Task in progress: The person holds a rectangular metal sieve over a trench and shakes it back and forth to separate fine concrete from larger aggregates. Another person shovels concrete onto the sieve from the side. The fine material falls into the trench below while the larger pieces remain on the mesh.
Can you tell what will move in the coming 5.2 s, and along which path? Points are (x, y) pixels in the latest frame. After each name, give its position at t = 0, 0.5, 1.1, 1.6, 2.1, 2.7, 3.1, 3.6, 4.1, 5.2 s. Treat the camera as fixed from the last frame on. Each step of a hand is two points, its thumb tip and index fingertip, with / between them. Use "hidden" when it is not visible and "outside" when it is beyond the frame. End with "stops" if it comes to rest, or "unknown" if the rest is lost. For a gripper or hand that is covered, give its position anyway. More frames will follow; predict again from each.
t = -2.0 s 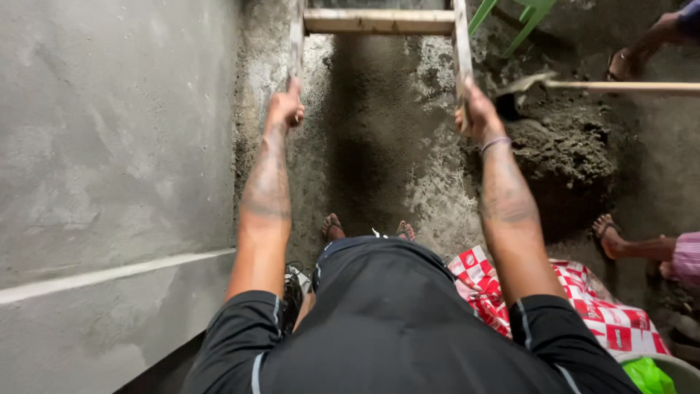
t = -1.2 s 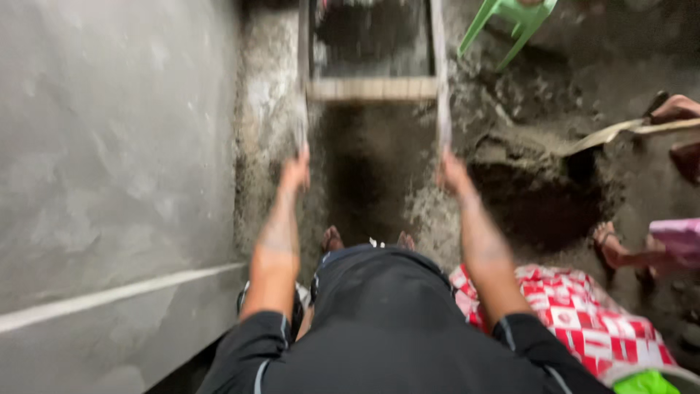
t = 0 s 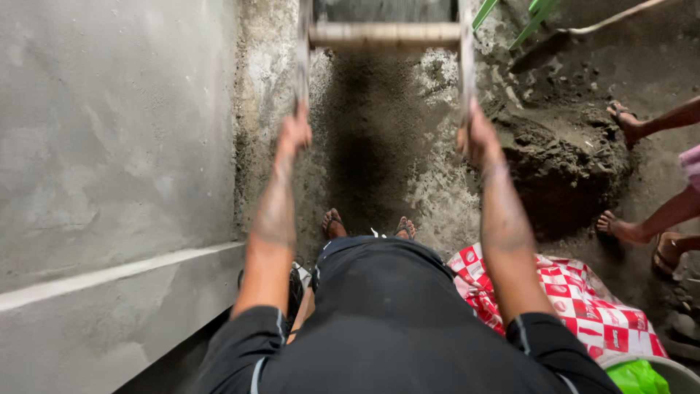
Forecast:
wooden-framed mesh sieve: (384, 22) (383, 64) (383, 64) (381, 36) (384, 60) (389, 23) (382, 63) (384, 21) (381, 52) (384, 62)
left hand: (310, 96)/(317, 141) (318, 194)/(325, 229) (321, 182)/(322, 201) (317, 132)/(323, 168) (325, 194)/(329, 230) (322, 77)/(323, 120) (321, 200)/(326, 235) (316, 110)/(320, 145) (320, 215)/(324, 248) (317, 216)/(327, 246)
right hand: (472, 88)/(451, 119) (447, 196)/(431, 231) (450, 179)/(441, 194) (454, 129)/(439, 171) (444, 194)/(433, 228) (471, 74)/(464, 99) (446, 198)/(430, 225) (458, 105)/(445, 142) (449, 212)/(430, 248) (449, 218)/(427, 246)

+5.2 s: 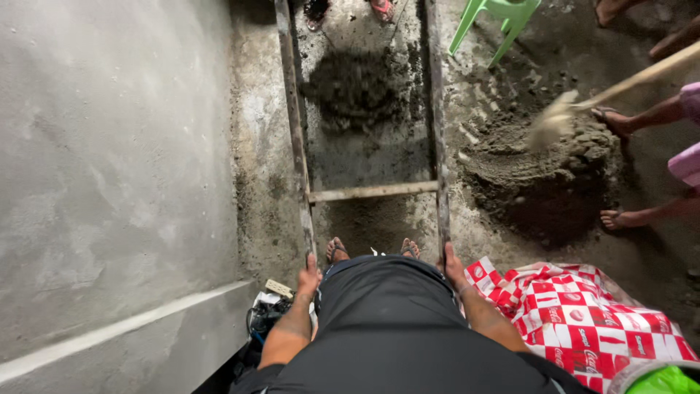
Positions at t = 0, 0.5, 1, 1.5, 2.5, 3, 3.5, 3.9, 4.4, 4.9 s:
wooden-framed mesh sieve: (364, 96) (363, 64) (364, 89) (369, 64) (364, 86) (366, 72) (369, 107) (362, 80) (366, 97) (364, 64)
left hand: (316, 248)/(329, 277) (296, 143)/(307, 182) (314, 238)/(328, 273) (314, 179)/(322, 207) (314, 217)/(322, 246) (310, 159)/(318, 195) (322, 248)/(328, 280) (305, 169)/(312, 197) (310, 233)/(327, 267) (304, 137)/(315, 178)
right hand: (446, 236)/(429, 266) (456, 117)/(440, 147) (442, 224)/(429, 256) (445, 159)/(446, 184) (440, 203)/(437, 218) (444, 150)/(437, 180) (451, 233)/(436, 264) (441, 156)/(433, 196) (443, 222)/(432, 256) (441, 123)/(438, 138)

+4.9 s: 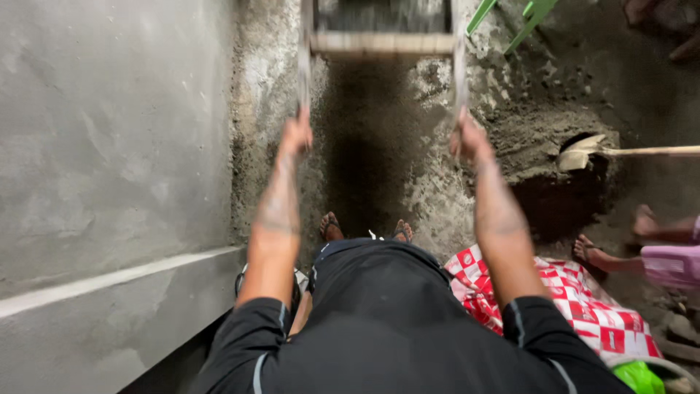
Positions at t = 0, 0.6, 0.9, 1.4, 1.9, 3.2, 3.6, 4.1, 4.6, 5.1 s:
wooden-framed mesh sieve: (383, 26) (383, 71) (382, 41) (380, 72) (378, 44) (380, 62) (377, 57) (383, 64) (379, 57) (380, 78)
left hand: (312, 100)/(320, 144) (320, 219)/(330, 245) (312, 126)/(316, 151) (316, 219)/(320, 250) (307, 105)/(313, 150) (316, 196)/(323, 228) (315, 178)/(322, 201) (317, 180)/(322, 206) (314, 152)/(319, 181) (317, 203)/(323, 229)
right hand: (456, 99)/(449, 115) (451, 216)/(428, 245) (443, 125)/(447, 141) (437, 220)/(429, 240) (450, 105)/(450, 117) (434, 199)/(434, 204) (447, 169)/(433, 188) (449, 179)/(437, 201) (452, 150)/(445, 168) (448, 200)/(443, 212)

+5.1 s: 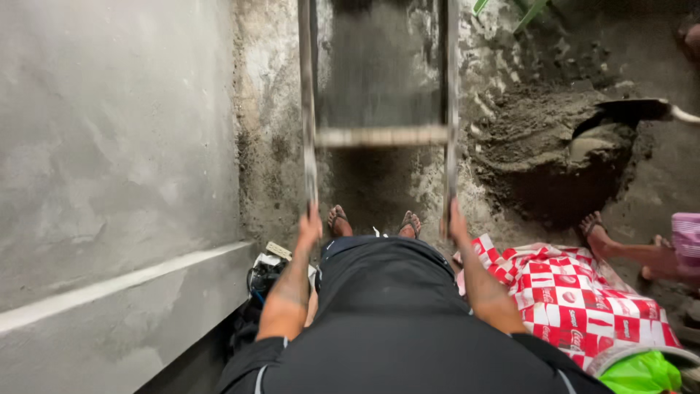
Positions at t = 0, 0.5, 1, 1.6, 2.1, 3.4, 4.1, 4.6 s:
wooden-framed mesh sieve: (380, 68) (384, 45) (381, 65) (379, 20) (383, 79) (282, 65) (521, 68) (347, 44)
left hand: (319, 199)/(326, 225) (315, 125)/(323, 162) (315, 211)/(326, 246) (300, 77)/(304, 110) (320, 216)/(329, 245) (221, 183)/(219, 199) (446, 234)/(439, 241) (298, 180)/(289, 189)
right hand: (452, 192)/(448, 204) (452, 120)/(453, 136) (451, 204)/(435, 232) (470, 75)/(458, 91) (450, 214)/(434, 242) (337, 196)/(345, 198) (550, 232)/(544, 217) (395, 193)/(403, 198)

